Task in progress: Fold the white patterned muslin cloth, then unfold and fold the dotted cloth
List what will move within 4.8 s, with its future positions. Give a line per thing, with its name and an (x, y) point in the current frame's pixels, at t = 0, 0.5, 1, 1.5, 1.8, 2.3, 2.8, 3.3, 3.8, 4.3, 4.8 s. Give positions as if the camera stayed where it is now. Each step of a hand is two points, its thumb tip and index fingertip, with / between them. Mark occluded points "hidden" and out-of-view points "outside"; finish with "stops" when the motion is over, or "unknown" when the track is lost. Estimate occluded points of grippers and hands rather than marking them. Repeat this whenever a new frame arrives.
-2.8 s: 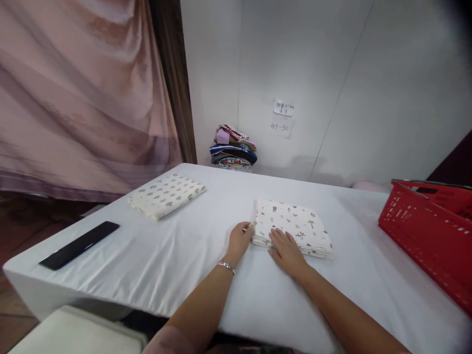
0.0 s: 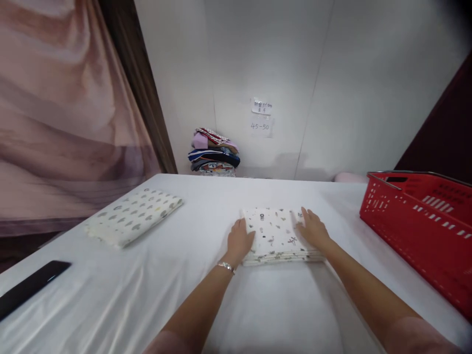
left hand: (254, 231)/(247, 220) (255, 228)/(252, 219) (256, 229)/(253, 219) (249, 234)/(249, 227) (245, 257)/(248, 250) (245, 259)/(243, 257) (245, 259)/(245, 258) (245, 261)/(245, 258) (245, 261)/(247, 261) (242, 259)/(242, 261) (245, 261)/(245, 265)
right hand: (297, 224)/(301, 209) (288, 229)/(289, 219) (286, 218)/(289, 211) (274, 244)/(269, 242) (264, 255)/(259, 254) (253, 257)/(249, 255) (252, 256)/(249, 258) stops

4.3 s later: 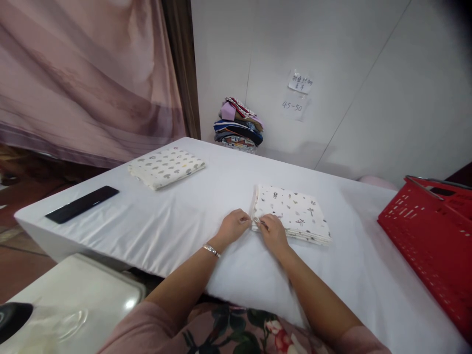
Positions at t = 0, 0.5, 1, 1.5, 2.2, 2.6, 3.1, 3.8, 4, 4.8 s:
right hand: (259, 223)/(258, 224) (259, 223)/(257, 225) (258, 224)/(258, 224) (261, 225)/(259, 227) (293, 233)/(286, 227) (341, 238)/(334, 234) (331, 238)/(326, 233) (330, 243)/(327, 236) stops

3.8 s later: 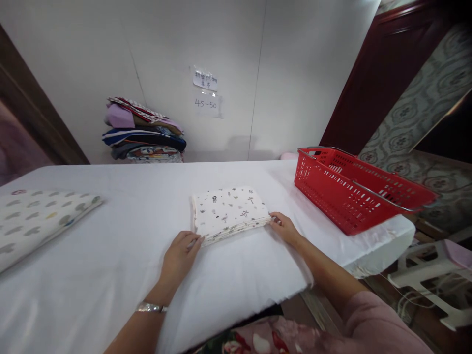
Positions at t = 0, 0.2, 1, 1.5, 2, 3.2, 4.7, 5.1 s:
left hand: (201, 239)/(202, 240) (201, 239)/(201, 240) (202, 240)/(202, 240) (203, 241)/(206, 239) (203, 241)/(206, 240) (221, 233)/(218, 223) stops
right hand: (271, 221)/(268, 217) (270, 220)/(268, 216) (271, 220)/(268, 218) (262, 219)/(257, 219) (264, 221)/(260, 221) (245, 241)/(236, 227) (191, 207)/(190, 201) (205, 203)/(208, 194)

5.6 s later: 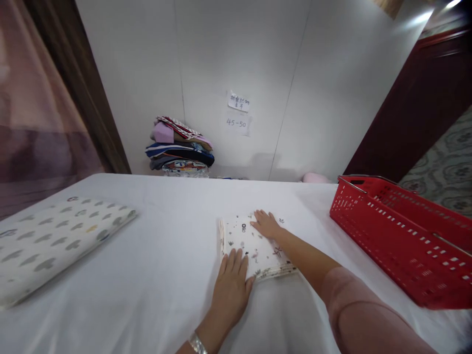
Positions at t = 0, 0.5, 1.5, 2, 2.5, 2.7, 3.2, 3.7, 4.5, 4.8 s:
white patterned muslin cloth: (258, 246) (258, 246) (258, 246) (261, 249) (260, 249) (260, 249) (261, 246) (259, 209) (251, 265) (251, 268)
left hand: (251, 277)/(248, 258) (251, 277)/(248, 258) (251, 278)/(249, 259) (226, 228)/(212, 223) (230, 220)/(223, 224) (231, 219)/(223, 221) (233, 218)/(230, 222) (230, 193)/(225, 187) (203, 321)/(221, 298) (231, 306)/(235, 282)
right hand: (251, 221)/(253, 212) (261, 219)/(263, 210) (277, 221)/(281, 213) (282, 227)/(286, 221) (280, 216)/(281, 221) (278, 215)/(278, 222) (277, 209)/(274, 214) (293, 189)/(292, 177) (307, 285)/(288, 272) (293, 267)/(283, 249)

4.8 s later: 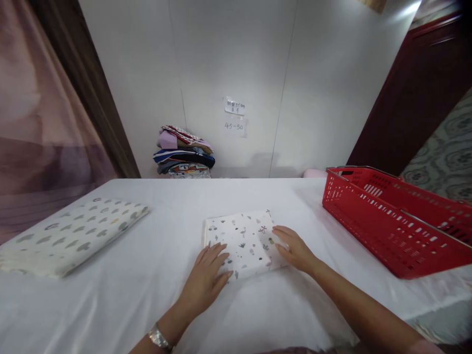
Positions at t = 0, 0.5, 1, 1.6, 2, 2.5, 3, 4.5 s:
white patterned muslin cloth: (244, 242) (244, 242) (244, 242) (244, 242) (244, 242) (244, 242) (244, 248) (262, 253)
left hand: (226, 275)/(230, 258) (235, 277)/(234, 256) (239, 267)/(235, 252) (232, 234)/(221, 224) (226, 229)/(217, 220) (226, 227)/(217, 219) (212, 242)/(202, 236) (232, 241)/(229, 239)
right hand: (280, 246)/(271, 232) (249, 226)/(247, 213) (252, 228)/(256, 218) (252, 221)/(255, 211) (253, 223)/(257, 214) (260, 220)/(264, 212) (278, 246)/(281, 231) (250, 228)/(239, 223)

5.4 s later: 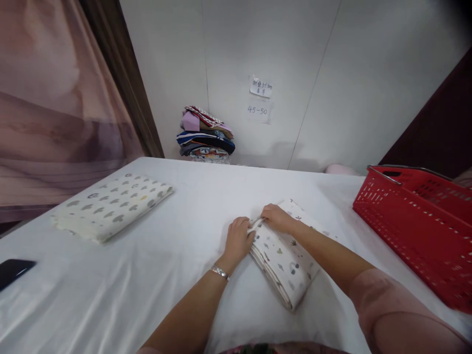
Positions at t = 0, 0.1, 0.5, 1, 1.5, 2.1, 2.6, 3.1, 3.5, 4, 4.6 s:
white patterned muslin cloth: (289, 250) (289, 250) (287, 249) (285, 247) (287, 246) (287, 246) (287, 246) (290, 243) (286, 234) (288, 231) (289, 232)
left hand: (252, 233)/(253, 230) (251, 233)/(254, 230) (248, 228)/(248, 227) (243, 225)/(243, 219) (258, 234)/(258, 225) (258, 235)/(258, 224) (256, 234)/(257, 222) (251, 229)/(251, 224) (253, 241)/(249, 231) (255, 249)/(265, 240) (263, 240)/(268, 234)
right hand: (266, 219)/(262, 222) (266, 219)/(263, 221) (263, 217)/(259, 219) (262, 216)/(257, 213) (269, 212)/(267, 202) (281, 208)/(283, 199) (298, 215)/(301, 206) (322, 232)/(325, 222) (308, 214)/(312, 204) (303, 279)/(295, 265) (303, 281)/(293, 266)

